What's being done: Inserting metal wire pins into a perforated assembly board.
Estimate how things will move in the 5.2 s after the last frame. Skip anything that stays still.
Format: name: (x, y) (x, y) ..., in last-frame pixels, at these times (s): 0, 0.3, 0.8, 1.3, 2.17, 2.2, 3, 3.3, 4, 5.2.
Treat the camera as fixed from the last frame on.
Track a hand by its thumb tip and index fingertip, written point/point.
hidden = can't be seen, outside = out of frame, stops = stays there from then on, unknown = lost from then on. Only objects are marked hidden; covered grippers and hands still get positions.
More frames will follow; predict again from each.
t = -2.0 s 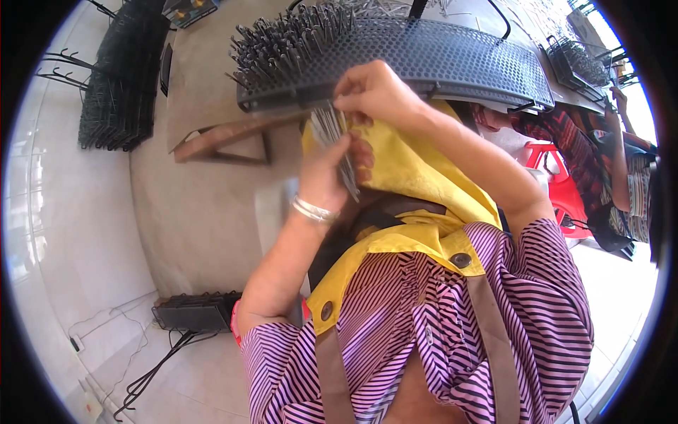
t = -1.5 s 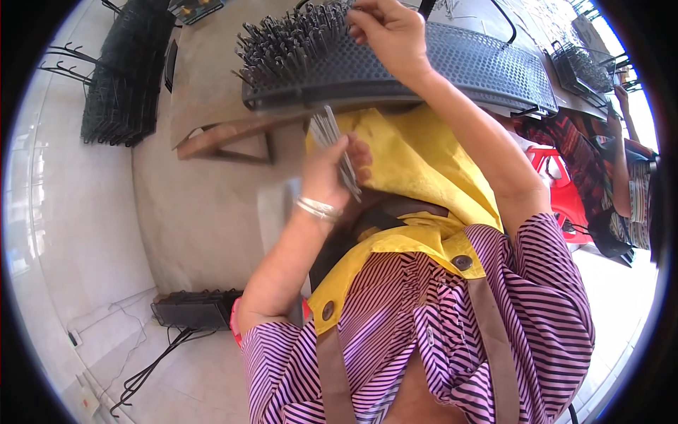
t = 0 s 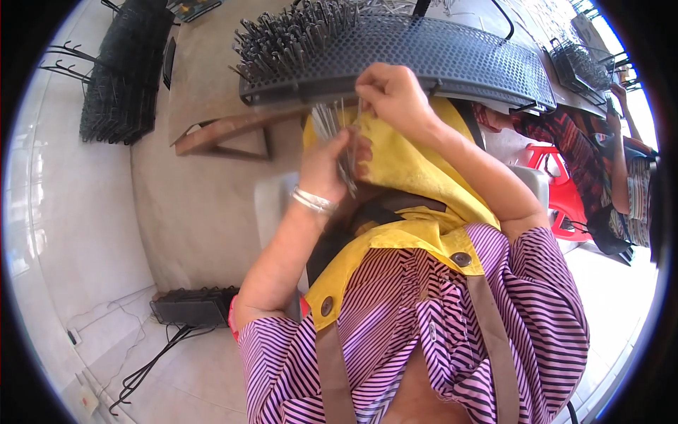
right hand: (362, 87)/(361, 89) (363, 19)/(363, 15) (336, 49)/(323, 42) (331, 72)/(328, 57) (346, 19)/(351, 8) (340, 18)/(345, 8) (305, 26)/(299, 19) (314, 19)/(309, 13) (337, 103)/(337, 96) (309, 37)/(305, 34)

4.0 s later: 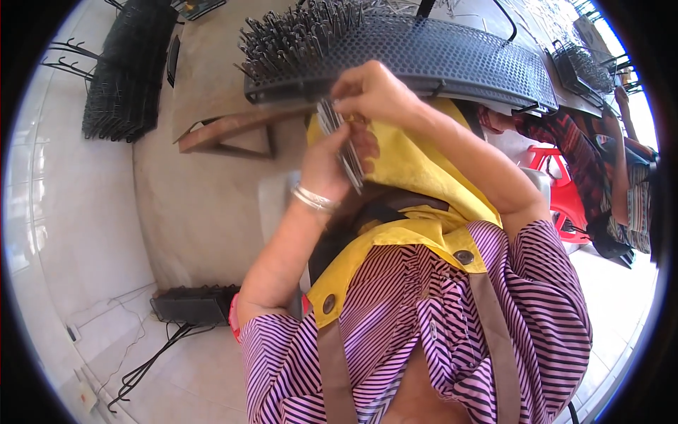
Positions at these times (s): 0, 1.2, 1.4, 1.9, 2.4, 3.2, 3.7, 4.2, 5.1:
bundle of metal wire pins: (341, 144) (340, 148) (348, 144) (347, 143) (356, 115) (367, 116) (368, 118) (365, 115) (362, 117)
metal wire pin: hidden hidden hidden hidden (379, 116) (389, 0) (376, 11) hidden hidden
left hand: (340, 123)/(357, 126) (343, 128)/(356, 129) (353, 128)/(366, 132) (356, 131)/(372, 139) (366, 109)/(377, 117) (381, 117)/(395, 120) (376, 116)/(391, 121) (374, 115)/(390, 116) (371, 117)/(382, 121)
right hand: (340, 103)/(340, 97) (312, 36)/(308, 33) (323, 46)/(317, 45) (351, 110)/(354, 104) (388, 93)/(388, 90) outside (390, 4)/outside (378, 59)/(377, 46) outside

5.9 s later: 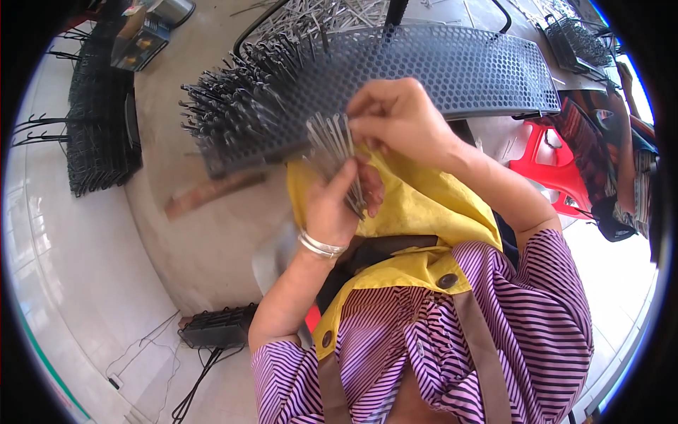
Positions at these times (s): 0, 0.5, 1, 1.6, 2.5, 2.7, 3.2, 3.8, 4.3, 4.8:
metal wire pin: (350, 141) (363, 112) (336, 32) (326, 35) (325, 42) (312, 47) hidden hidden hidden hidden
metal wire pin: hidden hidden hidden hidden hidden hidden hidden (347, 10) (299, 44) hidden
right hand: (356, 124)/(352, 115) (381, 71)/(381, 63) (352, 16)/(357, 2) (336, 19)/(337, 7) (327, 30)/(325, 22) (323, 42)/(315, 33) (351, 117)/(345, 108) (369, 11)/(370, 4) (315, 27)/(312, 23) (324, 71)/(321, 56)

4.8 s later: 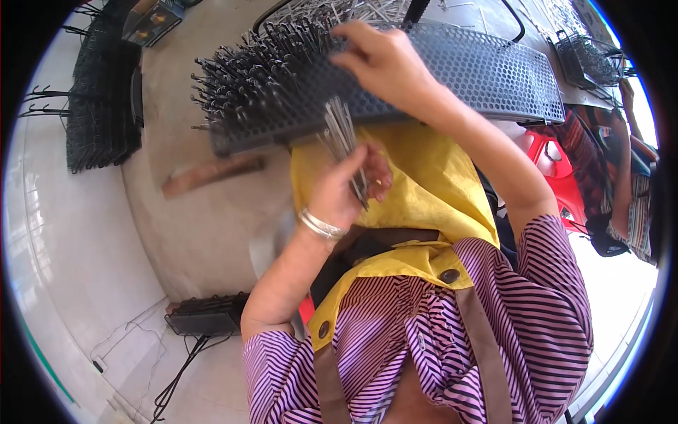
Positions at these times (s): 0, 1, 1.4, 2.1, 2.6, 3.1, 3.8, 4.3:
metal wire pin: hidden (402, 52) (346, 34) hidden hidden hidden hidden hidden
metal wire pin: hidden hidden hidden hidden (354, 119) (358, 63) (331, 30) (329, 24)
right hand: (343, 58)/(341, 43) (414, 44)/(414, 39) (368, 10)/(373, 6) (335, 24)/(333, 20) (357, 102)/(353, 93) (373, 37)/(373, 30) (344, 13)/(344, 3) (339, 7)/(340, 2)

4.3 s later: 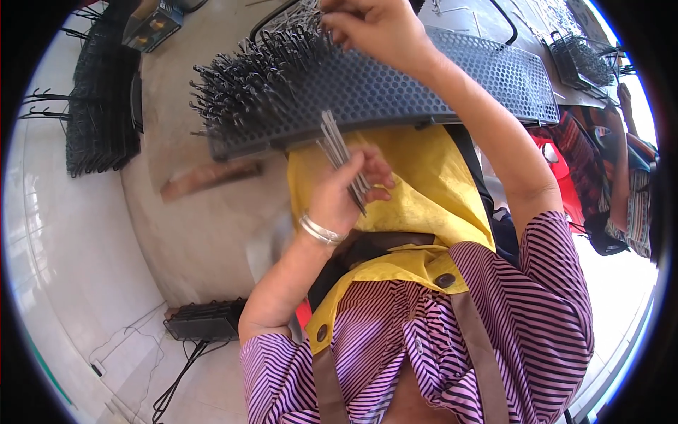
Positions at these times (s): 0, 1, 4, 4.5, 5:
right hand: (332, 15)/(333, 10) (320, 38)/(318, 30) (451, 235)/(427, 234) (500, 184)/(479, 183) (535, 118)/(517, 118)

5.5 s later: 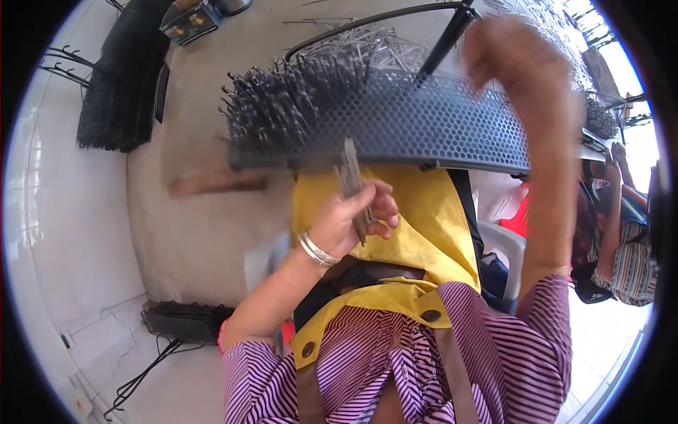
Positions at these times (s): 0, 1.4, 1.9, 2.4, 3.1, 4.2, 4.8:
bundle of metal wire pins: (355, 191) (362, 192) (366, 196) (368, 189) (380, 225) (378, 257) (381, 246)
metal wire pin: hidden (393, 189) (432, 73) (402, 69) hidden hidden hidden
left hand: (368, 185)/(386, 189) (382, 194)/(393, 197) (384, 198)/(390, 194) (386, 198)/(392, 192) (388, 222)/(397, 219) (383, 241)/(399, 246) (395, 243)/(398, 248)
right hand: (463, 53)/(450, 63) (399, 164)/(400, 149) (444, 53)/(454, 45) (409, 66)/(409, 56) (368, 154)/(373, 141) (387, 227)/(381, 224) (396, 213)/(393, 208)

